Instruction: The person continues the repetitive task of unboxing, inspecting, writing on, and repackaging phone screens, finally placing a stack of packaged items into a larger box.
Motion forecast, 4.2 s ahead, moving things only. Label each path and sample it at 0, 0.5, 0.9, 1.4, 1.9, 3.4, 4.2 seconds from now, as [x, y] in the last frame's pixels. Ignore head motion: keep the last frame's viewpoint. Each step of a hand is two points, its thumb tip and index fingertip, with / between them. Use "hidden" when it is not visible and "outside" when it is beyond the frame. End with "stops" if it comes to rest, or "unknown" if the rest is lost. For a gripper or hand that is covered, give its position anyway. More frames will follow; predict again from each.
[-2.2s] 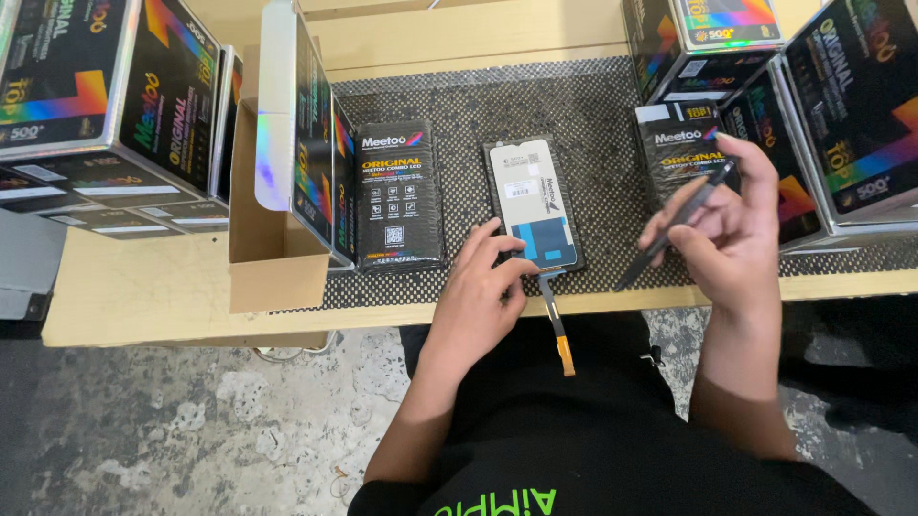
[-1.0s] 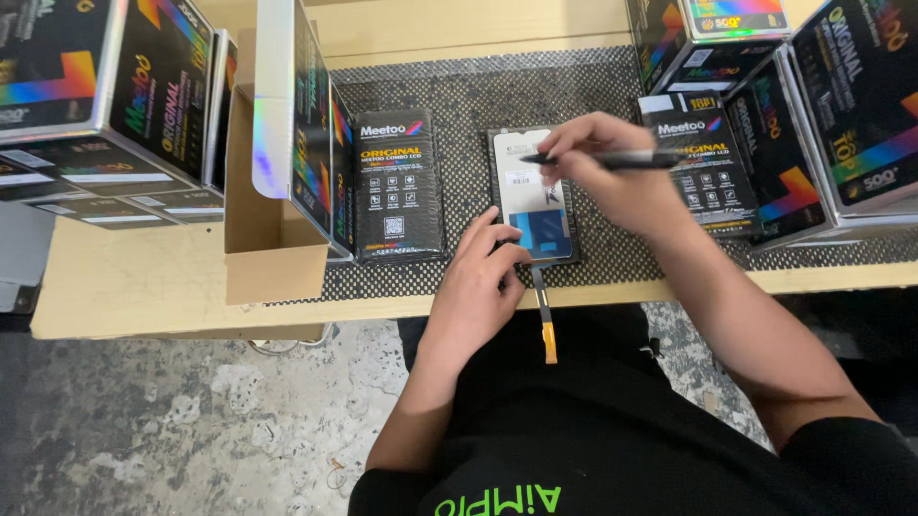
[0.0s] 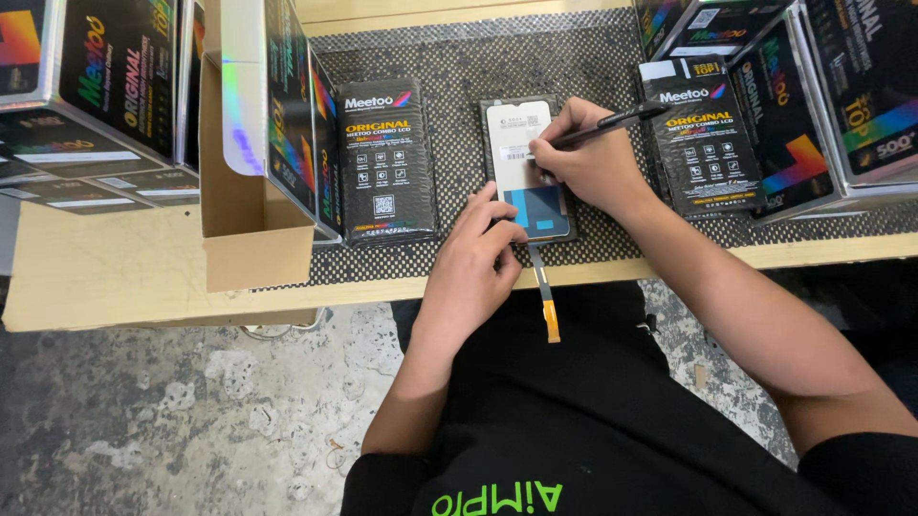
black pen: [600, 128] [601, 131] [602, 131] [600, 130] [604, 128] [615, 127] [679, 282]
right hand: [529, 144]/[543, 139] [525, 147]/[540, 144] [528, 148]/[543, 145] [528, 146]/[545, 143] [529, 144]/[547, 144] [552, 126]/[573, 144] [680, 292]/[674, 193]

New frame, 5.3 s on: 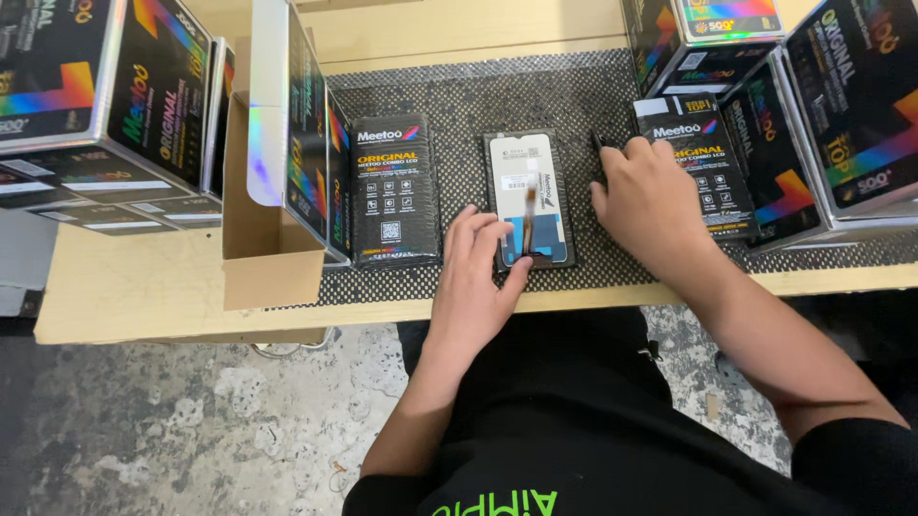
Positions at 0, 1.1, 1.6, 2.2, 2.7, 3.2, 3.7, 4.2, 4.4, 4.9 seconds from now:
black pen: [600, 151] hidden [609, 166] stops
phone screen with flex cable: [528, 199] [601, 205] [641, 207] [716, 186] [800, 140] [771, 143] [661, 158] hidden hidden hidden
black Meetoo bubble sleeve: [528, 201] [528, 201] [526, 196] [532, 225] [571, 253] [570, 263] [578, 243] [596, 226] [628, 218] [690, 160]
left hand: [527, 260]/[510, 230] [582, 280]/[595, 246] [547, 243]/[542, 198] [567, 268]/[514, 194] [592, 299]/[542, 193] [579, 299]/[556, 208] [604, 279]/[544, 181] [628, 263]/[548, 151] [681, 271]/[590, 127] [665, 250]/[667, 183]
right hand: [595, 190]/[615, 169] [611, 248]/[590, 210] [622, 259]/[624, 226] [683, 251]/[688, 207] [767, 216]/[771, 179] [730, 214]/[729, 200] [636, 217]/[629, 195] [599, 319]/[641, 233] [572, 318]/[584, 261] [728, 230]/[752, 178]

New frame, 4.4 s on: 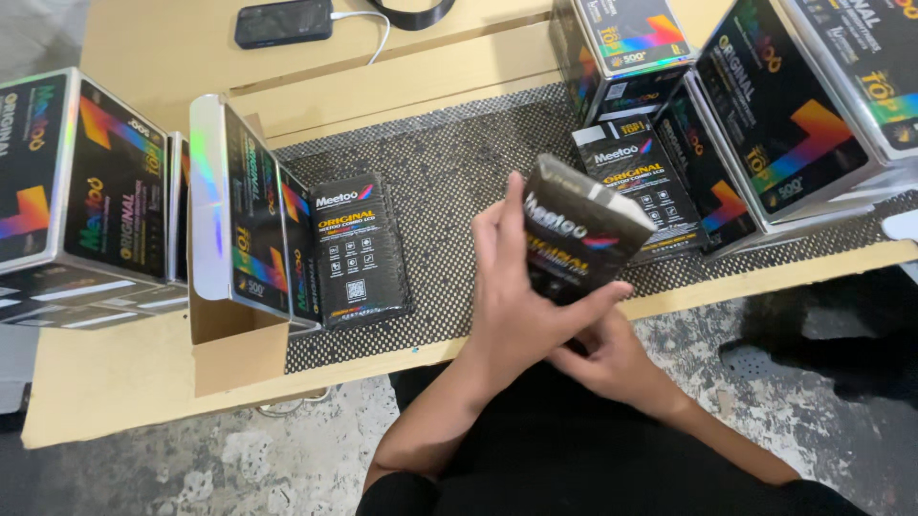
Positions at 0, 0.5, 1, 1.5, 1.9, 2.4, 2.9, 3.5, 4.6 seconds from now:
black Meetoo bubble sleeve: [577, 247] [632, 180] [632, 187] [635, 191] [629, 190] stops
black Meetoo bubble sleeve: [356, 247] [356, 247] [356, 247] [356, 247] [356, 247] [356, 247] [353, 265] [456, 277] [543, 283]
left hand: [620, 298]/[511, 177] [619, 271]/[609, 208] [630, 265]/[613, 212] [640, 261]/[619, 207] [632, 260]/[619, 206] [446, 334]/[420, 285] [390, 345]/[371, 306] [406, 329]/[387, 341] [523, 325]/[483, 234]
right hand: [544, 347]/[548, 289] [676, 243]/[689, 192] [651, 254]/[703, 199] [660, 252]/[668, 235] [645, 252]/[645, 239] [650, 279]/[642, 284] [567, 315]/[560, 321] [597, 283]/[604, 265] [638, 294]/[644, 322]

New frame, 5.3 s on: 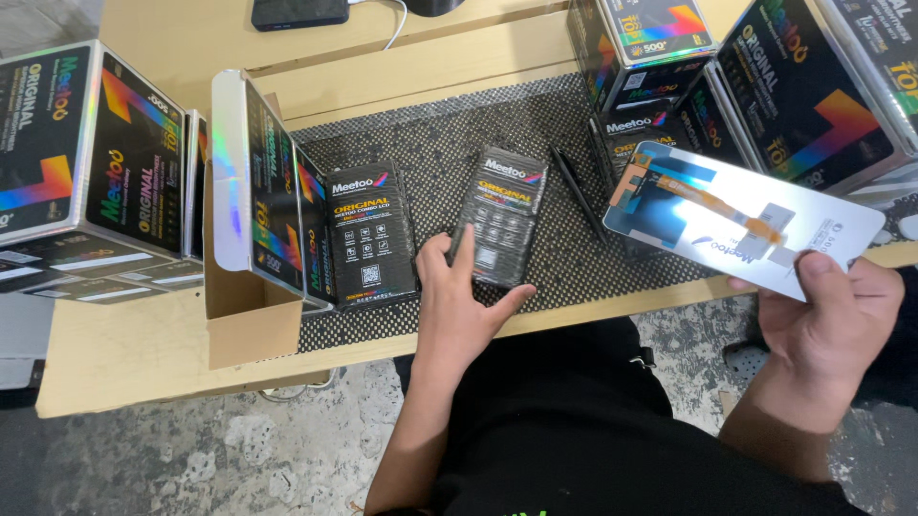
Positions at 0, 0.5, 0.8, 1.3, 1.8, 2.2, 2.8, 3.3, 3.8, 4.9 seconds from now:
black Meetoo bubble sleeve: [501, 218] [515, 222] [507, 278] stops
phone screen with flex cable: [742, 222] [682, 245] [636, 264] [494, 128] [453, 123] [461, 125] [456, 126] [455, 120] [443, 108] [490, 126]
left hand: [531, 289]/[469, 227] [543, 296]/[500, 239] [510, 294]/[571, 269] [477, 221]/[506, 192] [454, 203]/[475, 172] [453, 201]/[479, 181] [455, 203]/[483, 189] [463, 203]/[473, 161] [471, 196]/[449, 137] [506, 208]/[508, 168]
right hand: [804, 256]/[788, 233] [758, 257]/[734, 259] [681, 194]/[694, 240] [519, 210]/[539, 164] [487, 250]/[484, 245] [477, 255]/[479, 246] [505, 236]/[490, 252] [502, 231]/[495, 248] [514, 292]/[508, 276] [529, 237]/[532, 217]

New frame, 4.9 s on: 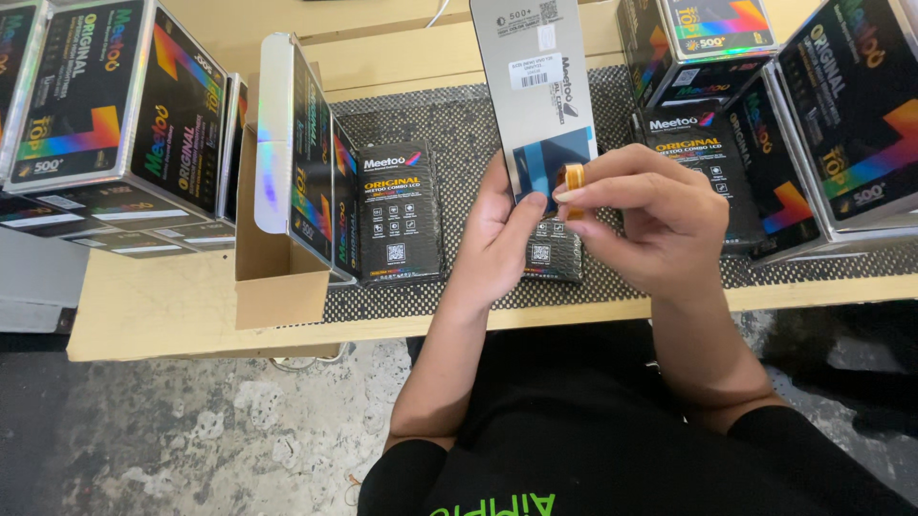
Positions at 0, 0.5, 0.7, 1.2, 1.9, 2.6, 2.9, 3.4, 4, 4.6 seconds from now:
phone screen with flex cable: [538, 103] [547, 108] [555, 117] [557, 119] [581, 115] [576, 193] [579, 197] [567, 189] [536, 171] [547, 176]
clear printed protective film: hidden hidden hidden hidden [581, 115] [576, 193] [579, 197] [567, 189] [535, 262] [609, 274]
left hand: [542, 190]/[548, 150] [531, 198]/[545, 151] [565, 219]/[563, 158] [574, 217]/[564, 178] [592, 218]/[560, 144] [555, 279]/[560, 257] [547, 277]/[556, 261] [551, 281]/[555, 261] [542, 268]/[536, 246] [521, 268]/[513, 260]
right hand: [566, 220]/[573, 199] [571, 206]/[580, 186] [589, 174]/[589, 162] [585, 163]/[602, 100] [592, 154]/[588, 97] [641, 129]/[635, 103] [647, 114]/[651, 102] [618, 108]/[624, 115] [562, 318]/[563, 317] [723, 263]/[714, 262]

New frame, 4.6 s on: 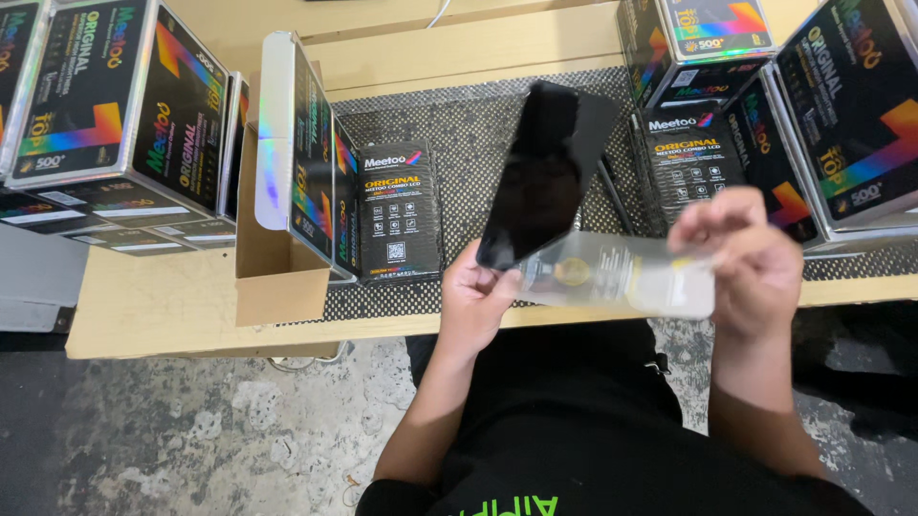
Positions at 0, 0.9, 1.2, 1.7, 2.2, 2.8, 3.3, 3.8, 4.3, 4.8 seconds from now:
phone screen with flex cable: [548, 178] [569, 209] [567, 218] [571, 216] [573, 220] [581, 232] [585, 240] [590, 253] [593, 255] [594, 262]
clear printed protective film: [610, 275] [583, 293] [577, 303] [575, 302] [573, 305] [596, 283] [585, 240] [590, 255] stops
left hand: [521, 269]/[513, 261] [495, 266]/[481, 226] [489, 270]/[474, 232] [490, 264]/[477, 230] [490, 263]/[479, 230] [495, 273]/[484, 238] [496, 272]/[489, 238] [494, 276]/[491, 241] [497, 276]/[495, 243] [511, 286]/[511, 231]
right hand: [723, 265]/[715, 264] [680, 279]/[676, 279] [672, 295]/[667, 290] [671, 300]/[669, 298] [667, 303]/[671, 304] [688, 262]/[689, 271] [701, 263]/[705, 241] [695, 284]/[697, 278] [699, 280]/[696, 276] [702, 254]/[700, 257]

